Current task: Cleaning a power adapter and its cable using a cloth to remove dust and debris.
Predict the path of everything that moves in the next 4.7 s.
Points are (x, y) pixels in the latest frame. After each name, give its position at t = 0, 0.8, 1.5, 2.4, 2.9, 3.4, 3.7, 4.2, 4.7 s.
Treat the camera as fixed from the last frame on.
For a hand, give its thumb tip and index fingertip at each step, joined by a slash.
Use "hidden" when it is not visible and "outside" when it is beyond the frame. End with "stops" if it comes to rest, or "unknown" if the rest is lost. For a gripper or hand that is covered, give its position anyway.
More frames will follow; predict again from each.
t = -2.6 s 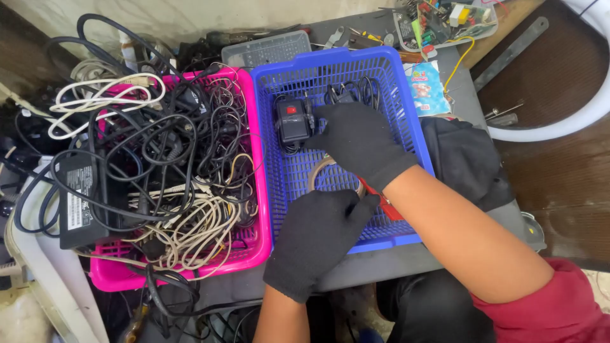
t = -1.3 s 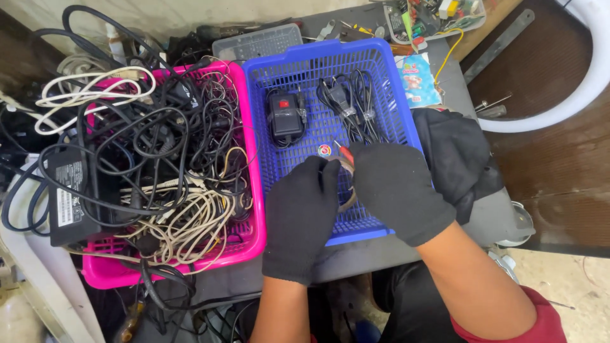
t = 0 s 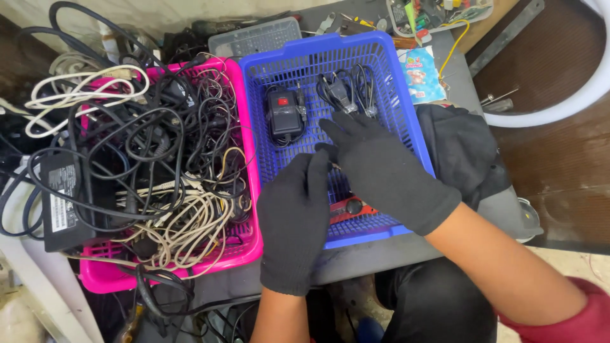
black power adapter with red switch: (284, 112) (284, 112) (300, 96) (318, 97) (318, 98) (322, 106) stops
black power cable: (162, 291) (162, 291) (162, 291) (162, 291) (162, 291) (162, 291) (162, 291) (162, 291) (163, 305)
brown tape roll: hidden hidden hidden hidden hidden (332, 158) (337, 169) (348, 196) (348, 196)
left hand: (324, 147)/(328, 168) (325, 157)/(326, 182) (327, 167)/(327, 197) (325, 165)/(326, 196) (322, 161)/(323, 194) (316, 159)/(319, 153) (320, 155)/(320, 147) (170, 276)/(88, 282) (49, 280)/(88, 260)
right hand: (333, 162)/(330, 154) (323, 126)/(324, 109) (299, 128)/(289, 115) (301, 125)/(299, 98) (297, 132)/(306, 98) (333, 148)/(326, 113) (338, 167)/(313, 139) (313, 170)/(306, 133) (315, 173)/(307, 140)

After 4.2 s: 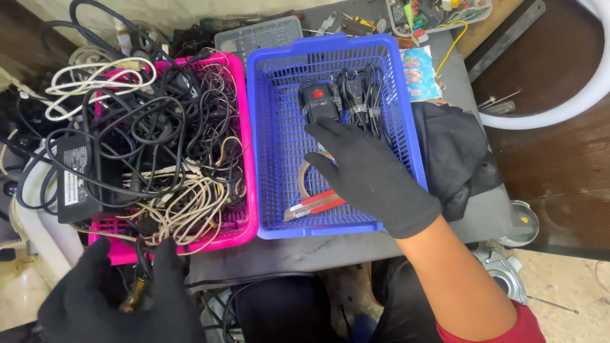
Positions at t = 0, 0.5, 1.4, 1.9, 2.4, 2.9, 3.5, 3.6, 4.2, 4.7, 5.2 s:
black power cable: (145, 259) (163, 266) (353, 138) (359, 142) (322, 146) (309, 137) (308, 169) (336, 135) (319, 114) (303, 129) (315, 123)
left hand: (172, 247)/(101, 244) (69, 237)/(102, 225) (332, 104)/(351, 82) (369, 244)/(339, 230) (253, 210)/(238, 183) (211, 200)/(198, 160) (292, 127)/(281, 85) (324, 212)/(317, 174) (285, 190)/(299, 190) (295, 155)/(309, 122) (312, 189)/(306, 123)
right hand: (310, 160)/(305, 126) (312, 164)/(306, 133) (317, 155)/(303, 150) (355, 128)/(334, 151) (348, 118)/(326, 137) (353, 99)/(346, 155) (305, 168)/(297, 185) (356, 102)/(329, 131) (363, 93)/(330, 88) (298, 159)/(289, 130) (309, 135)/(298, 122)

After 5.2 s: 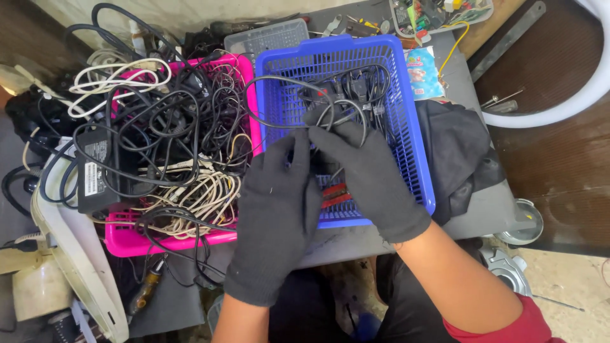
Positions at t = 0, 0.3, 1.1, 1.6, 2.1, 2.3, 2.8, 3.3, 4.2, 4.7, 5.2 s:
black power cable: (319, 122) (362, 113) (305, 172) (354, 107) (385, 96) (387, 95) (355, 114) (359, 118) (337, 130) (360, 118) (306, 116)
left hand: (317, 186)/(310, 122) (260, 221)/(247, 212) (294, 179)/(295, 177) (221, 183)/(219, 166) (127, 196)/(131, 180) (115, 199)/(118, 183) (182, 186)/(168, 173) (298, 188)/(298, 181) (334, 179)/(320, 174) (194, 202)/(191, 192) (255, 153)/(248, 116)
right hand: (313, 134)/(303, 121) (384, 91)/(373, 79) (290, 212)/(283, 194) (384, 97)/(351, 79) (429, 87)/(431, 82) (431, 90)/(427, 72) (376, 100)/(348, 94) (368, 102)/(341, 92) (324, 136)/(315, 120) (353, 113)/(344, 90) (326, 131)/(318, 111)

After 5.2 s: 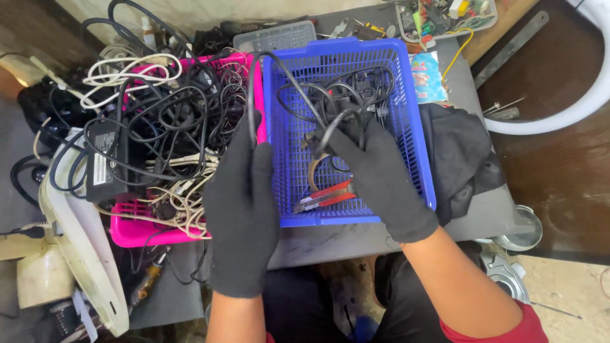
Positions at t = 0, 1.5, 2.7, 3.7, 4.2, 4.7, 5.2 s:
black power cable: (310, 114) (296, 124) (313, 119) (318, 117) (321, 114) (320, 112) (315, 111)
black cloth: (460, 157) (460, 157) (452, 92) (497, 107) (444, 134) (504, 116) (397, 113)
left hand: (260, 149)/(254, 113) (259, 143)/(266, 123) (309, 143)/(314, 118) (310, 133)/(320, 117) (312, 133)/(323, 119) (314, 132)/(324, 117) (351, 160)/(335, 117)
right hand: (329, 129)/(321, 111) (365, 131)/(372, 132) (477, 110)/(488, 74) (478, 134)/(485, 138) (453, 114)/(461, 127) (516, 119)/(502, 114) (394, 162)/(380, 144)

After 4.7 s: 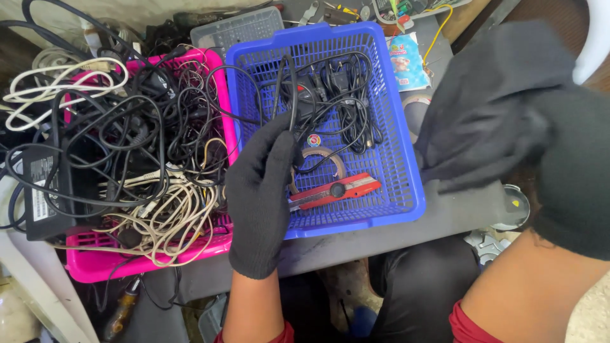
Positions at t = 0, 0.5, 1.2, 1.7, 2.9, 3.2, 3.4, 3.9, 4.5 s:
black power cable: (290, 114) (285, 113) (245, 94) (248, 95) (270, 111) (269, 99) (266, 114) (263, 106) (261, 106)
black cloth: (491, 105) (377, 109) (287, 128) (298, 129) (307, 112) (292, 139) (308, 116) (296, 136) (290, 138)
left hand: (285, 138)/(296, 119) (329, 166)/(308, 118) (292, 162)/(296, 182) (314, 165)/(296, 162) (289, 153)/(299, 128) (272, 153)/(288, 146) (285, 155)/(293, 138) (274, 151)/(283, 176) (272, 151)/(280, 177)
right hand: (505, 108)/(489, 102) (376, 164)/(360, 145) (284, 171)/(299, 108) (315, 138)/(302, 101) (315, 134)/(308, 99) (302, 153)/(285, 130) (316, 141)/(310, 117) (306, 150)/(293, 123) (307, 155)/(281, 133)

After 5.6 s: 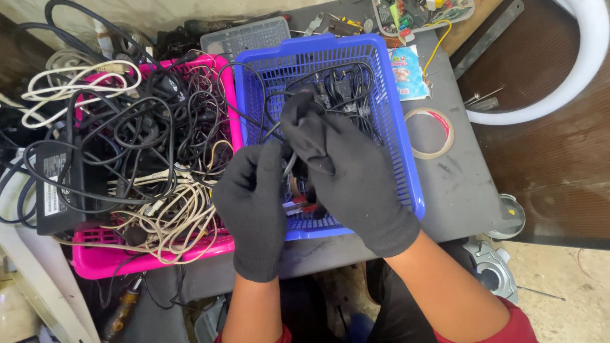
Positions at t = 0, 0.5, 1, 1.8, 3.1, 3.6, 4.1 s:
black power cable: (272, 129) (274, 128) (268, 113) (270, 120) (275, 117) (281, 119) (284, 119)
black cloth: (307, 129) (309, 131) (300, 151) (300, 144) (314, 167) stops
light blue printed packet: (408, 73) (408, 73) (408, 73) (408, 73) (408, 73) (398, 56) (397, 69)
left hand: (270, 150)/(281, 171) (276, 150)/(280, 141) (263, 145)/(272, 132) (312, 157)/(291, 109) (296, 147)/(292, 165) (306, 150)/(285, 183) (308, 150)/(288, 182)
right hand: (317, 155)/(311, 131) (312, 151)/(303, 124) (313, 165)/(297, 143) (307, 162)/(300, 130) (401, 106)/(392, 79) (409, 85)/(405, 83) (413, 76)/(393, 68)

